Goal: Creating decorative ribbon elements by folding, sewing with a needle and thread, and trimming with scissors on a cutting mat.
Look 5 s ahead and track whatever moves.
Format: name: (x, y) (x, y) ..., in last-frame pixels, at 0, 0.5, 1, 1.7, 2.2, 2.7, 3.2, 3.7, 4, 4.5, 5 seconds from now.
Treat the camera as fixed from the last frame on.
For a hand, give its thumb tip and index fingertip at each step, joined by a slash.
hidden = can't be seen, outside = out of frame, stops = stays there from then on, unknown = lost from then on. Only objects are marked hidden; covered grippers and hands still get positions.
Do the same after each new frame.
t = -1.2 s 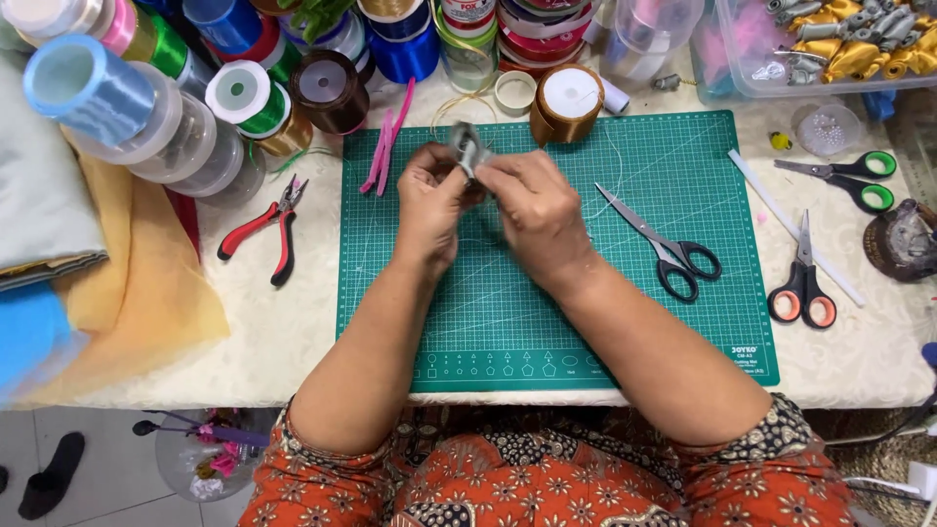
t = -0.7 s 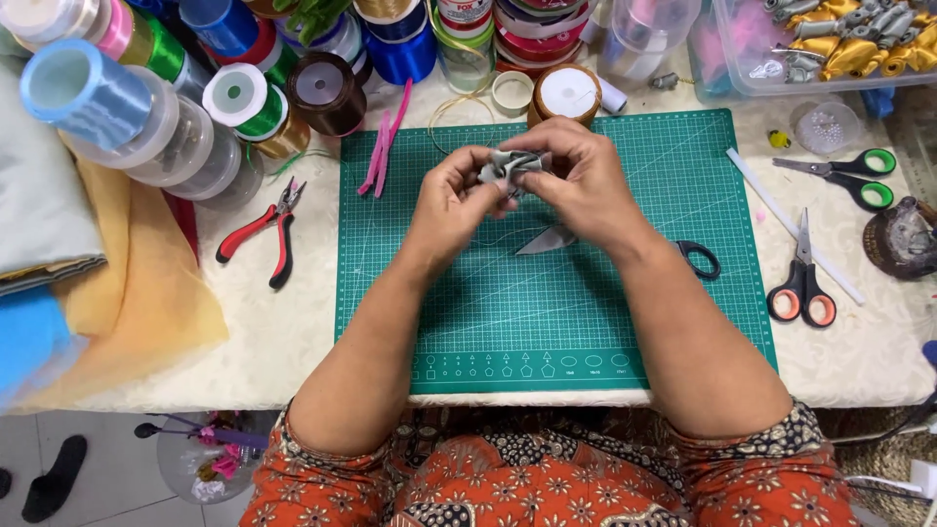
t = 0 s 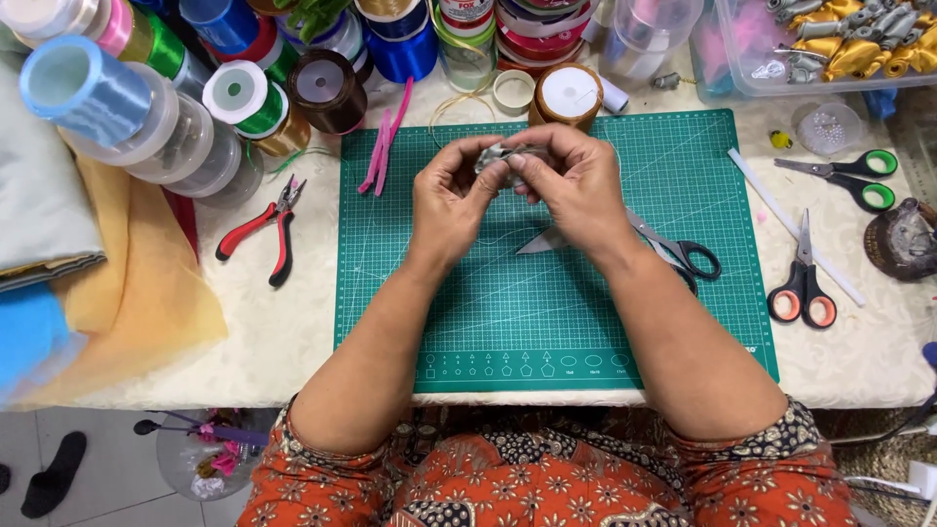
gray ribbon flower: (505, 160) (527, 172) (593, 112) (577, 121) (678, 72) hidden hidden hidden hidden hidden hidden
pointed gray ribbon petal: (542, 243) (542, 243) (565, 233) (565, 225) (579, 237) stops
small clear plastic box with orange thread spool: (644, 32) (644, 32) (644, 32) (644, 32) (644, 32) (644, 32) (648, 11) outside outside outside outside
left hand: (508, 163)/(501, 138) (523, 174)/(525, 166) (575, 256)/(557, 230) (571, 231)/(560, 234) (570, 228)/(565, 218) (569, 226)/(565, 209) (567, 226)/(563, 205) (544, 198)/(538, 166) (546, 197)/(539, 165) (536, 191)/(528, 160) (536, 192)/(530, 159)
right hand: (512, 158)/(505, 143) (515, 182)/(522, 166) (595, 125)/(610, 114) (578, 133)/(589, 123) (691, 91)/(668, 82) (679, 82)/(673, 64) (674, 81)/(675, 10) (656, 50)/outside (675, 66)/(692, 47) (630, 84)/(601, 28) (650, 80)/(640, 57)

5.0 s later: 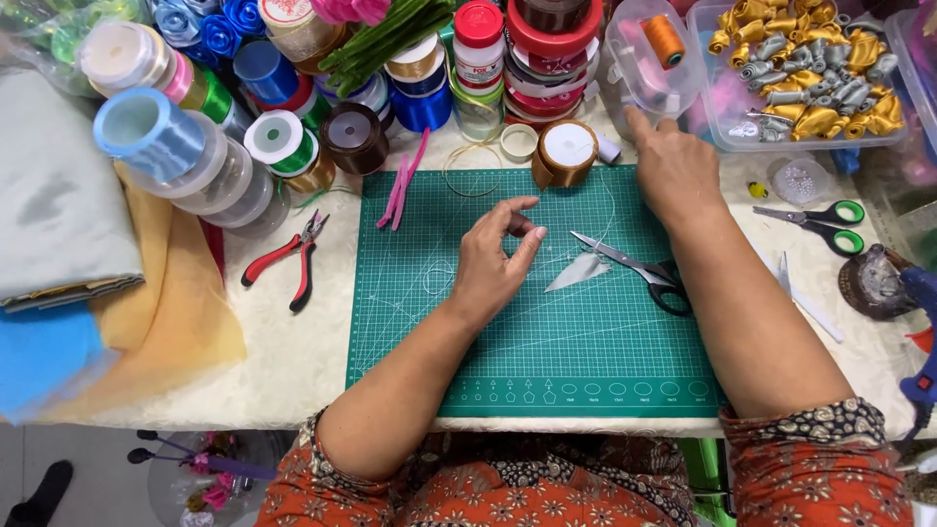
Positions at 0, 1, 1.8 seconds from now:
small clear plastic box with orange thread spool: (653, 62) (647, 82) (647, 82)
left hand: (542, 230)/(536, 201) (50, 270)/(5, 257) (142, 224)/(43, 212)
right hand: (641, 135)/(632, 116) (681, 317)/(681, 302) (673, 315)/(674, 303)

